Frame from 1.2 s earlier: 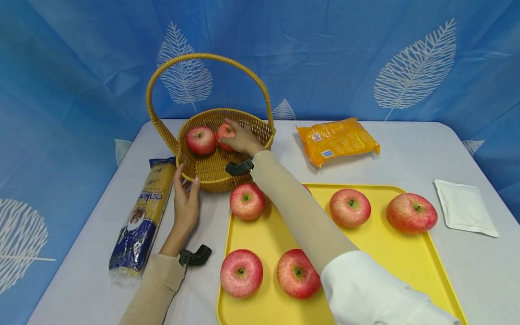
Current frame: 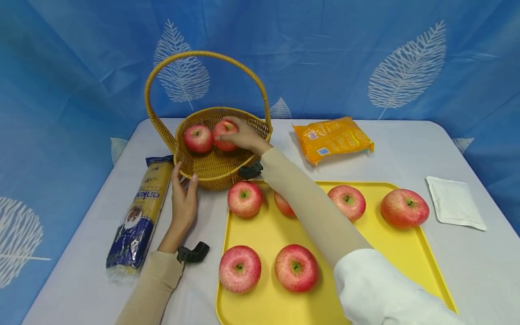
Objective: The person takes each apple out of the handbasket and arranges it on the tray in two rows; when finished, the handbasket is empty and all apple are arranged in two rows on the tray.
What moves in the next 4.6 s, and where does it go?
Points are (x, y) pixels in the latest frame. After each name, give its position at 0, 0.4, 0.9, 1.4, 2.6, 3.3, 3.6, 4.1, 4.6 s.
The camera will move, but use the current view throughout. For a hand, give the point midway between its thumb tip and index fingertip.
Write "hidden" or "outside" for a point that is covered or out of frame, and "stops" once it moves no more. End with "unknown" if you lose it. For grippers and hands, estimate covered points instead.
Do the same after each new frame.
red apple: (226, 135) (227, 136) (231, 137) (252, 143) (364, 208) (364, 260) (361, 266) (361, 268) (356, 267)
right hand: (221, 126) (222, 126) (227, 127) (253, 132) (363, 205) (359, 264) (356, 271) stops

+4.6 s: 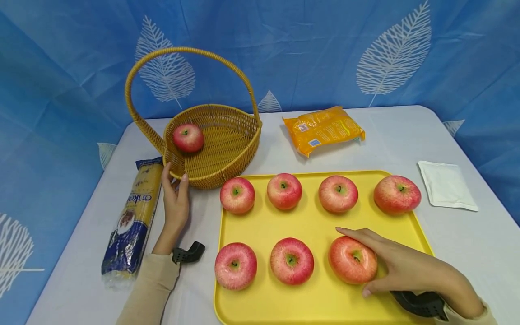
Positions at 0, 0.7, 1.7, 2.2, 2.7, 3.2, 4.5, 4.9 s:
right hand: (352, 261) (360, 223) (261, 148) (211, 139) (200, 138) (186, 131) (194, 122) (189, 126)

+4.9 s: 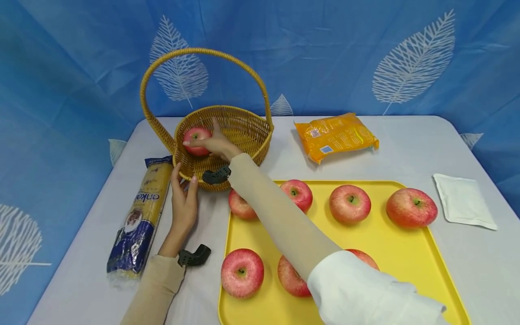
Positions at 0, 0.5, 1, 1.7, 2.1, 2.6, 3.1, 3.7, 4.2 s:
red apple: (197, 142) (198, 145) (197, 149) (198, 152) (199, 152) (202, 150) (234, 147) (333, 147) (417, 175)
right hand: (201, 127) (196, 135) (191, 139) (190, 145) (190, 143) (196, 139) (230, 136) (332, 137) (426, 168)

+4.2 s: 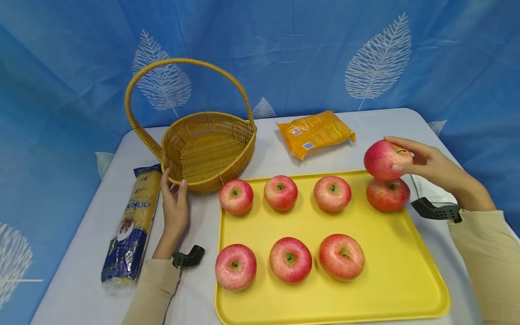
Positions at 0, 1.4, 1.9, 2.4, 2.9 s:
red apple: (387, 160) (417, 256) stops
right hand: (395, 153) (417, 252) (421, 252) (385, 243) (341, 261)

